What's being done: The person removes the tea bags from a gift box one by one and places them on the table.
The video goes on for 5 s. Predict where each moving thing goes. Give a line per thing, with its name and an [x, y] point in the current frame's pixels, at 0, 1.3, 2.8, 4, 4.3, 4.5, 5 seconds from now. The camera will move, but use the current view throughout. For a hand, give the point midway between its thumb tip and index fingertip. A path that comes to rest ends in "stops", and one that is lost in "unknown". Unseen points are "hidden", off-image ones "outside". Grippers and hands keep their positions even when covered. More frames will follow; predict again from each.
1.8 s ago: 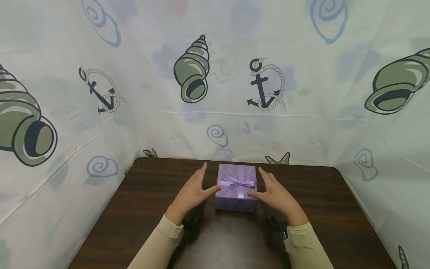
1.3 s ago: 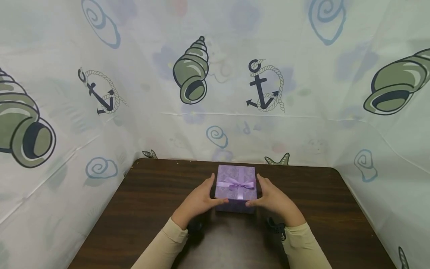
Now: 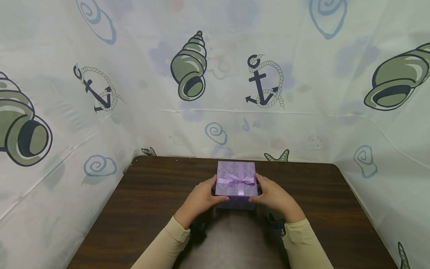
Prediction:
purple gift box lid with bow: [236, 181] [235, 175] [224, 166] [204, 168] [199, 170] [195, 172] [187, 174]
left hand: [220, 186] [218, 180] [206, 173] [185, 176] [179, 179] [175, 180] [167, 182]
right hand: [245, 185] [246, 179] [236, 173] [215, 177] [210, 179] [206, 180] [199, 182]

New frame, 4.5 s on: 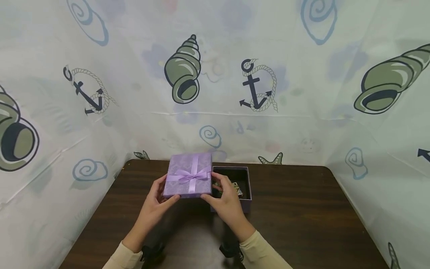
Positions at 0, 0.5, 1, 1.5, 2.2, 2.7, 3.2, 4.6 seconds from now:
purple gift box lid with bow: [189, 176] [180, 177] [173, 183] [170, 189] [171, 192] [174, 189] stops
left hand: [168, 184] [160, 186] [151, 190] [150, 195] [149, 198] [150, 197] [151, 197] [161, 190]
right hand: [200, 183] [193, 186] [186, 194] [185, 203] [186, 203] [187, 202] [188, 202] [197, 187]

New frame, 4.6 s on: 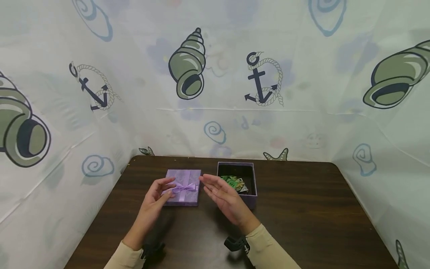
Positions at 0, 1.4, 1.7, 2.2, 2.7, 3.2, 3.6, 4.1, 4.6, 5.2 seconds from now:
green and black tea bag: [232, 184] [232, 184] [232, 184] [232, 184] [232, 182] [231, 184] [230, 183] [229, 183] [230, 181] [234, 173]
left hand: [167, 185] [220, 167] [224, 172] [224, 176] stops
right hand: [203, 183] [224, 166] [225, 167] [224, 175] [224, 176] [223, 181] [225, 185] [223, 184] [224, 181] [230, 167]

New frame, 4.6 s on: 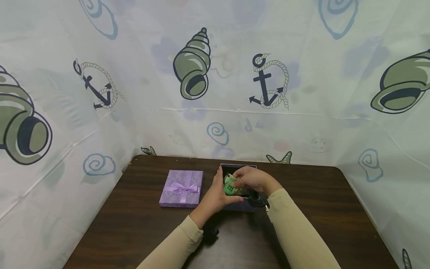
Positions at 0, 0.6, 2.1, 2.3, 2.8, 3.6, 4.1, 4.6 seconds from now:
green and black tea bag: [232, 185] [237, 177] [277, 171] [276, 175] [272, 183] stops
right hand: [226, 185] [232, 170] [276, 170] [275, 173] [269, 182] [265, 183] [266, 183] [272, 182]

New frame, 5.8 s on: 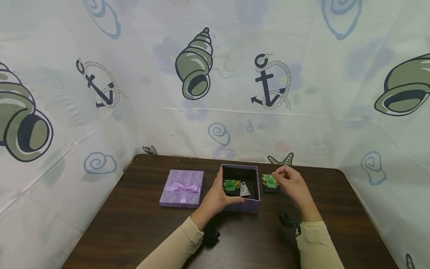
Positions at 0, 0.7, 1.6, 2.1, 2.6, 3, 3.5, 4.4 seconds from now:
right hand: [267, 174] [249, 178] [234, 175] [231, 179] [226, 184] [226, 181] [225, 179] [226, 183]

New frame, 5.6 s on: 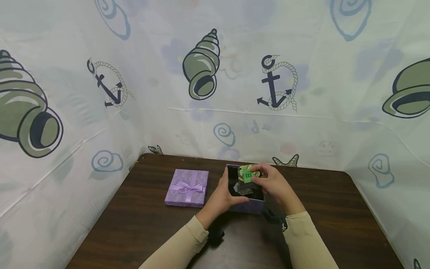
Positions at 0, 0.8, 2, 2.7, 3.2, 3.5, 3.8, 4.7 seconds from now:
green and black tea bag: [249, 176] [272, 171] [300, 177] [298, 186] stops
right hand: [245, 175] [271, 167] [299, 178] [296, 187] [297, 187] [296, 188] [295, 187] [307, 180]

